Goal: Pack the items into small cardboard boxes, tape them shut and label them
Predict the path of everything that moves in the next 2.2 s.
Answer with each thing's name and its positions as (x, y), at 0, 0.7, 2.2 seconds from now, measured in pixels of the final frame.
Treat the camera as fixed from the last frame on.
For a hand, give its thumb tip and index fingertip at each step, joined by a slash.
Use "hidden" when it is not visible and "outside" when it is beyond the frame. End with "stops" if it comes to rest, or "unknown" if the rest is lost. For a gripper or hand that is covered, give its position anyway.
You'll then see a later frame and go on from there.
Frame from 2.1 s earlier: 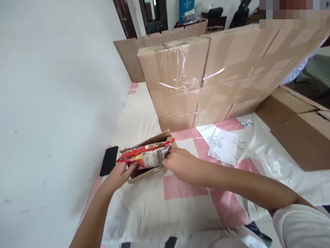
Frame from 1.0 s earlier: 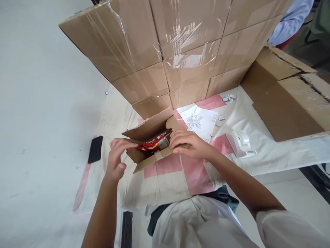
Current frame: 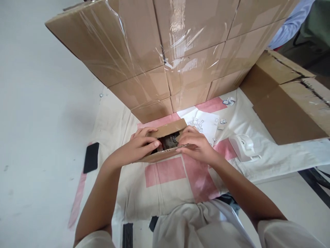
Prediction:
left hand: (159, 144)/(161, 149) (160, 135)/(153, 136) (214, 162)/(214, 150)
right hand: (175, 151)/(180, 150) (174, 142)/(169, 135) (214, 137)/(213, 140)

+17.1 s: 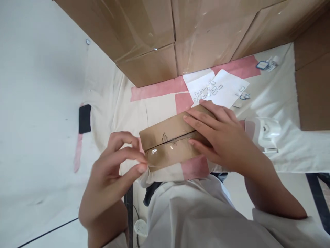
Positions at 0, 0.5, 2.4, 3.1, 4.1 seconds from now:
small cardboard box: (180, 139) (179, 139) (155, 143) (158, 149) (153, 151)
strip of clear tape: (152, 156) (154, 147) (131, 152) hidden hidden
left hand: (152, 161)/(151, 163) (158, 146)/(151, 138) (168, 171)/(165, 175) (176, 152)/(167, 134) (158, 149)/(151, 132)
right hand: (195, 138)/(184, 120) (193, 138)/(182, 122) (215, 95)/(221, 93) (221, 92)/(216, 91) (182, 164)/(183, 164)

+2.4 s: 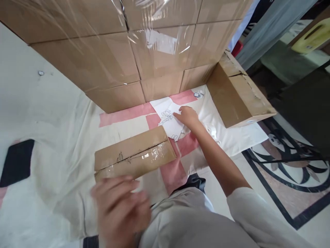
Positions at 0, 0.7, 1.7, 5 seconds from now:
small cardboard box: (134, 155) (138, 160) (132, 168) hidden
left hand: (150, 180)/(148, 182) (155, 160)/(144, 144) (137, 163)/(128, 147) outside
right hand: (176, 113)/(179, 112) (179, 111)/(176, 110) (162, 173)/(163, 172) (56, 143)/(61, 147)

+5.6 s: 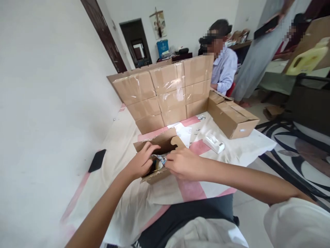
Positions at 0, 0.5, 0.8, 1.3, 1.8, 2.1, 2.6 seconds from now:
white and yellow printed packet: (159, 162) (173, 165) (173, 165) hidden hidden hidden hidden
small cardboard box: (159, 157) (168, 162) (171, 162) (161, 161) (154, 163) stops
left hand: (152, 157)/(160, 149) (150, 164)/(136, 152) (147, 160)/(154, 154) (173, 174)/(170, 155) (179, 173)/(188, 169) (226, 154)/(212, 132) (224, 153)/(211, 133)
right hand: (169, 165)/(171, 166) (188, 164)/(178, 153) (188, 161)/(183, 138) (179, 150)/(178, 138) (220, 138)/(222, 143) (217, 142)/(221, 142) (223, 148)/(233, 149)

